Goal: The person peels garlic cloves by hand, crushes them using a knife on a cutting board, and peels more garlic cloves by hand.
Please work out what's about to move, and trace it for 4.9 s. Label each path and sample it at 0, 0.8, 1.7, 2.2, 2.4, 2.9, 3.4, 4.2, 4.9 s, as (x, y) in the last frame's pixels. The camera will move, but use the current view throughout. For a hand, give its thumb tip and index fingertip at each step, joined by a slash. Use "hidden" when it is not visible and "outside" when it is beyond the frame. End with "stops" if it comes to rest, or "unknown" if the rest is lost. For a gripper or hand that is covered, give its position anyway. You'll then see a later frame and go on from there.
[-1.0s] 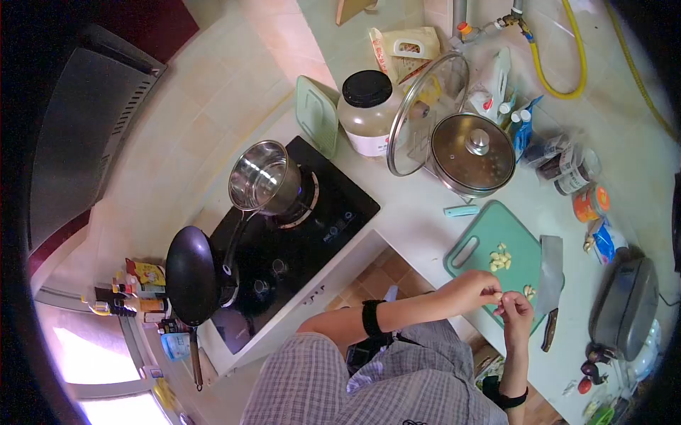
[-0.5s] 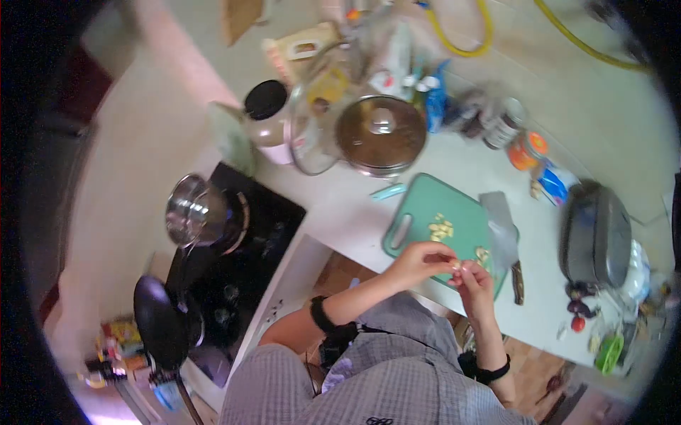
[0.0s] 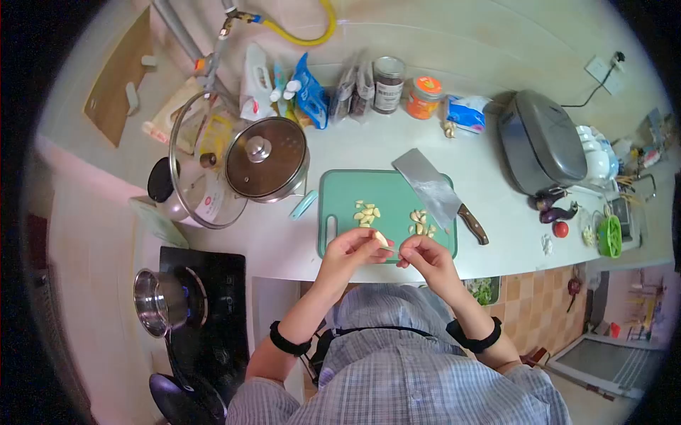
garlic clove: (381, 239) (396, 246) (393, 249) stops
left hand: (378, 241)/(384, 236) (391, 248)/(394, 240) (389, 256)/(386, 248) (385, 251)/(391, 250) (383, 247)/(389, 247) (387, 251)/(393, 245) (389, 249)/(396, 245) (401, 260)/(400, 238) (400, 261)/(401, 243)

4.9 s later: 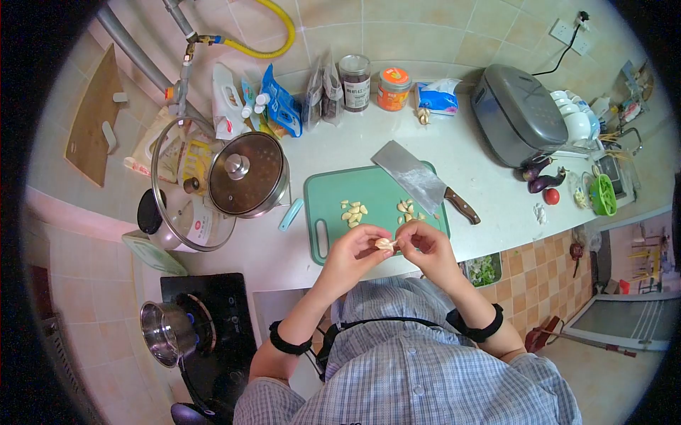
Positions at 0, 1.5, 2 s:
left hand: (389, 253)/(388, 234) (384, 250)/(385, 237) (380, 238)/(387, 235)

